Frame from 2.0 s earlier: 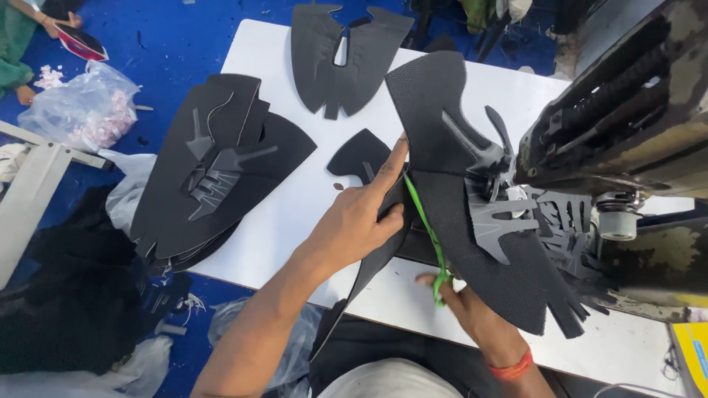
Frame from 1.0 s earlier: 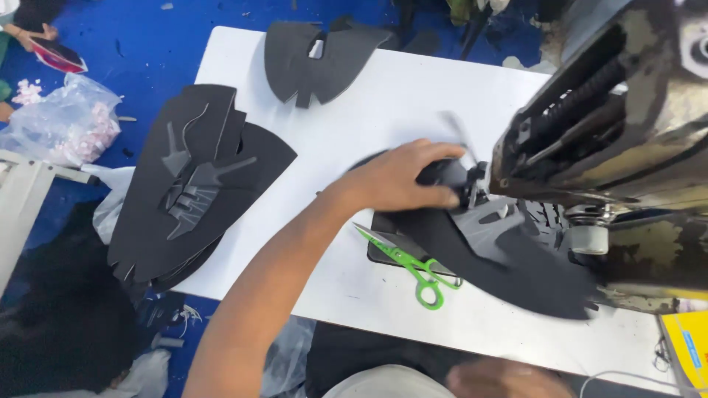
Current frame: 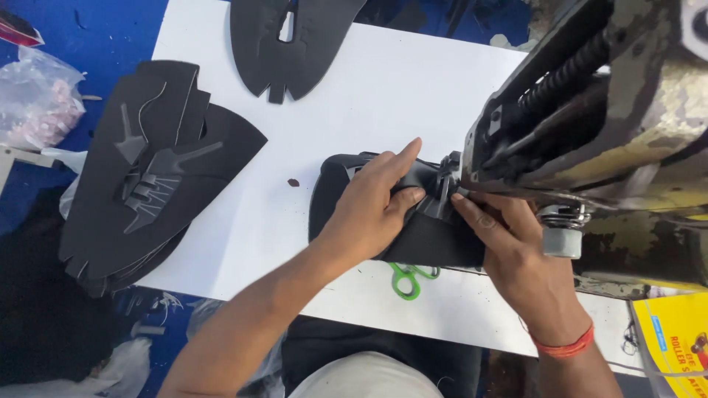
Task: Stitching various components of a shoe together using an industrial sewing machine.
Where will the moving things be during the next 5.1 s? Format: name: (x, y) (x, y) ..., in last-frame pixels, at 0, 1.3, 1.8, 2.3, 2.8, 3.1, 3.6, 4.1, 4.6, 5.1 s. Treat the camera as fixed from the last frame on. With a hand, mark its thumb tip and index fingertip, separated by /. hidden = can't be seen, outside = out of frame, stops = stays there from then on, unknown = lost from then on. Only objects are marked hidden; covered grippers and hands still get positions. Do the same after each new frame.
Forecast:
black shoe upper with grey overlays: (426, 216) (435, 199) (424, 204) (421, 206) (414, 206) (411, 207) (410, 214) (414, 210) (423, 208) (429, 202)
left hand: (423, 194)/(419, 140) (496, 139)/(503, 129) (431, 231)/(399, 136) (426, 213)/(425, 150) (427, 218)/(423, 147) (426, 209)/(423, 148) (421, 201)/(425, 154) (436, 210)/(423, 151) (443, 220)/(420, 148) (447, 218)/(417, 151)
right hand: (492, 226)/(454, 196) (472, 240)/(454, 205) (482, 216)/(474, 207) (447, 224)/(450, 200) (453, 234)/(448, 206) (458, 231)/(448, 209) (451, 219)/(449, 214) (450, 233)/(442, 213) (461, 225)/(462, 198) (475, 223)/(469, 192)

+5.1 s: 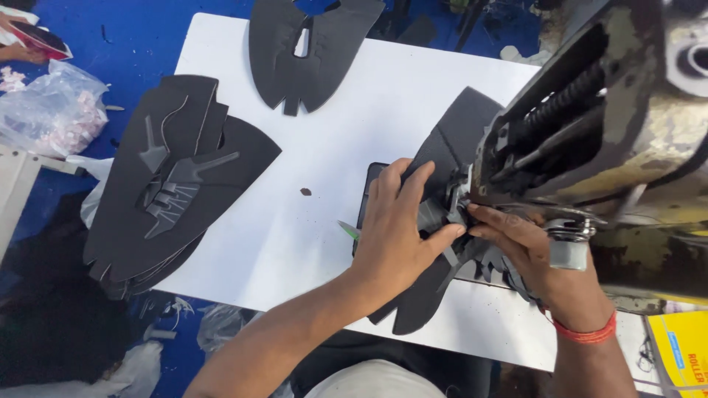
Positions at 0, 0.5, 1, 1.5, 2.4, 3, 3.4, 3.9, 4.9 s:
black shoe upper with grey overlays: (439, 216) (432, 209) (432, 210) (429, 215) (439, 209) (435, 205) (432, 204) (435, 203) (423, 205)
left hand: (456, 231)/(427, 165) (443, 229)/(453, 154) (441, 227)/(457, 146) (439, 219)/(445, 135) (435, 216)/(435, 208) (434, 214)/(429, 196) (430, 213)/(430, 201) (433, 216)/(429, 209) (451, 241)/(461, 242)
right hand: (484, 237)/(478, 206) (458, 235)/(469, 213) (464, 227)/(469, 206) (449, 274)/(445, 263) (499, 248)/(470, 210) (513, 241)/(471, 201) (508, 239)/(467, 199) (546, 276)/(533, 254) (555, 220)/(558, 208)

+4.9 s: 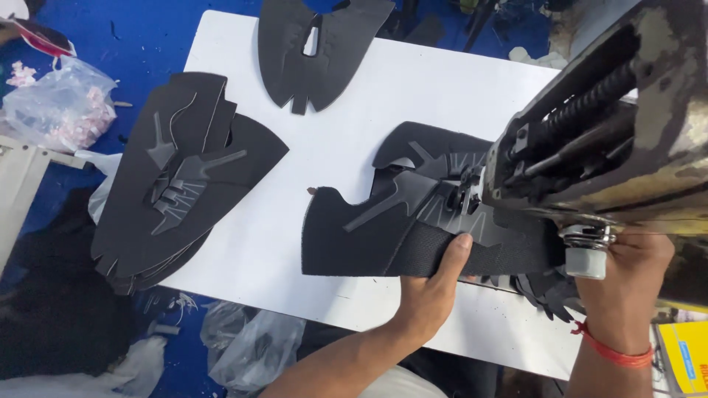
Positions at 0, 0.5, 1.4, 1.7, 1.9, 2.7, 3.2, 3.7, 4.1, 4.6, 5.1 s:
black shoe upper with grey overlays: (437, 205) (443, 194) (462, 216) (456, 212) (457, 213) (448, 212) stops
left hand: (466, 242)/(475, 244) (461, 229)/(461, 228) (466, 178)/(460, 148) (467, 167)/(463, 140) (476, 160)/(479, 128) (460, 230)/(459, 169) (450, 219)/(454, 173) (455, 212)/(457, 178) (455, 211)/(457, 177) (464, 226)/(458, 178) (463, 226)/(455, 178)
right hand: (574, 224)/(579, 212) (560, 235)/(562, 237) (384, 395)/(366, 387) (458, 337)/(451, 332) (510, 255)/(499, 249) (478, 231)/(481, 216) (485, 246)/(482, 218) (479, 238)/(482, 221) (479, 232)/(480, 223) (476, 236)/(475, 229) (512, 251)/(509, 238)

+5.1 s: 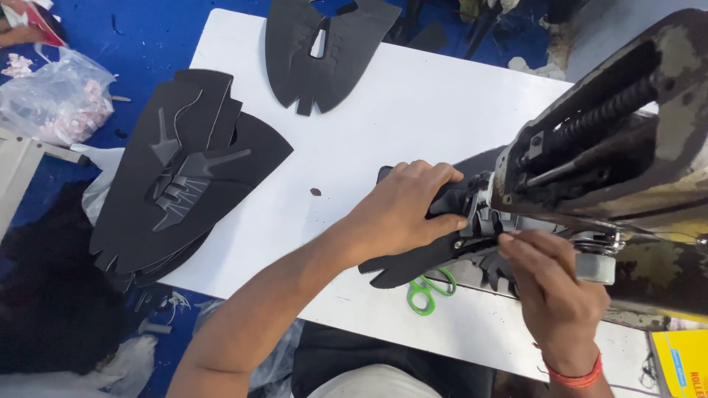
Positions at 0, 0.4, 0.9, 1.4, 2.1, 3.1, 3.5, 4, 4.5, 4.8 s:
black shoe upper with grey overlays: (449, 219) (448, 222) (451, 218) (451, 211) (453, 212) (461, 206) (461, 206) (460, 200) (469, 205) (467, 204)
left hand: (462, 228)/(455, 181) (461, 235)/(454, 180) (460, 236)/(453, 178) (461, 228)/(471, 163) (460, 228)/(471, 162) (462, 218)/(455, 226) (455, 222)/(447, 229) (458, 213)/(443, 225) (460, 219)/(454, 228) (458, 213)/(458, 215)
right hand: (509, 253)/(507, 239) (492, 251)/(483, 227) (494, 246)/(489, 226) (495, 244)/(490, 218) (476, 281)/(482, 259) (555, 259)/(555, 234) (523, 260)/(489, 220) (533, 260)/(523, 219) (534, 278)/(578, 240) (525, 276)/(556, 246)

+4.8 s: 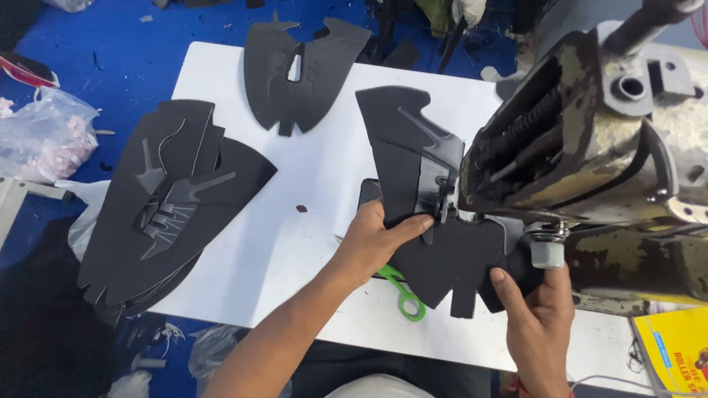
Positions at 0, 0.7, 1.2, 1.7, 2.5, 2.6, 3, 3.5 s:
black shoe upper with grey overlays: (437, 210) (418, 205) (413, 200) (442, 193) (447, 205) (448, 205) (452, 200) (437, 172)
left hand: (428, 219)/(429, 221) (444, 244)/(441, 247) (442, 241)/(440, 239) (434, 220)/(425, 198) (443, 229)/(442, 184) (444, 230)/(442, 182) (443, 229)/(443, 175) (421, 211)/(441, 170)
right hand: (496, 273)/(523, 243) (526, 224)/(548, 211) (525, 226)/(540, 224) (497, 274)/(504, 260) (489, 280)/(493, 259) (487, 281)/(491, 259) (479, 282)/(487, 257) (499, 238)/(504, 216)

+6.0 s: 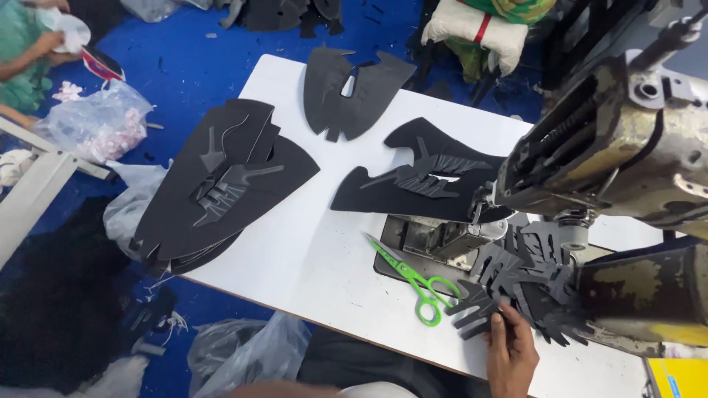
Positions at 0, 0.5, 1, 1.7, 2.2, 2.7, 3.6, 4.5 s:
stack of black shoe uppers: (223, 186) (222, 191) (241, 177) (261, 173) (280, 198) (271, 187) (272, 182) (274, 196)
left hand: outside/(468, 392) (150, 210)/(147, 219) (190, 205)/(172, 184) (205, 232)/(201, 207) (211, 220)/(203, 189) (208, 207)/(209, 195) (217, 177)/(216, 162) (219, 198)/(221, 189)
right hand: (495, 318)/(499, 306) (487, 316)/(490, 307) (491, 317)/(494, 307) (488, 317)/(491, 307) (488, 318)/(491, 307) (484, 318)/(488, 307) stops

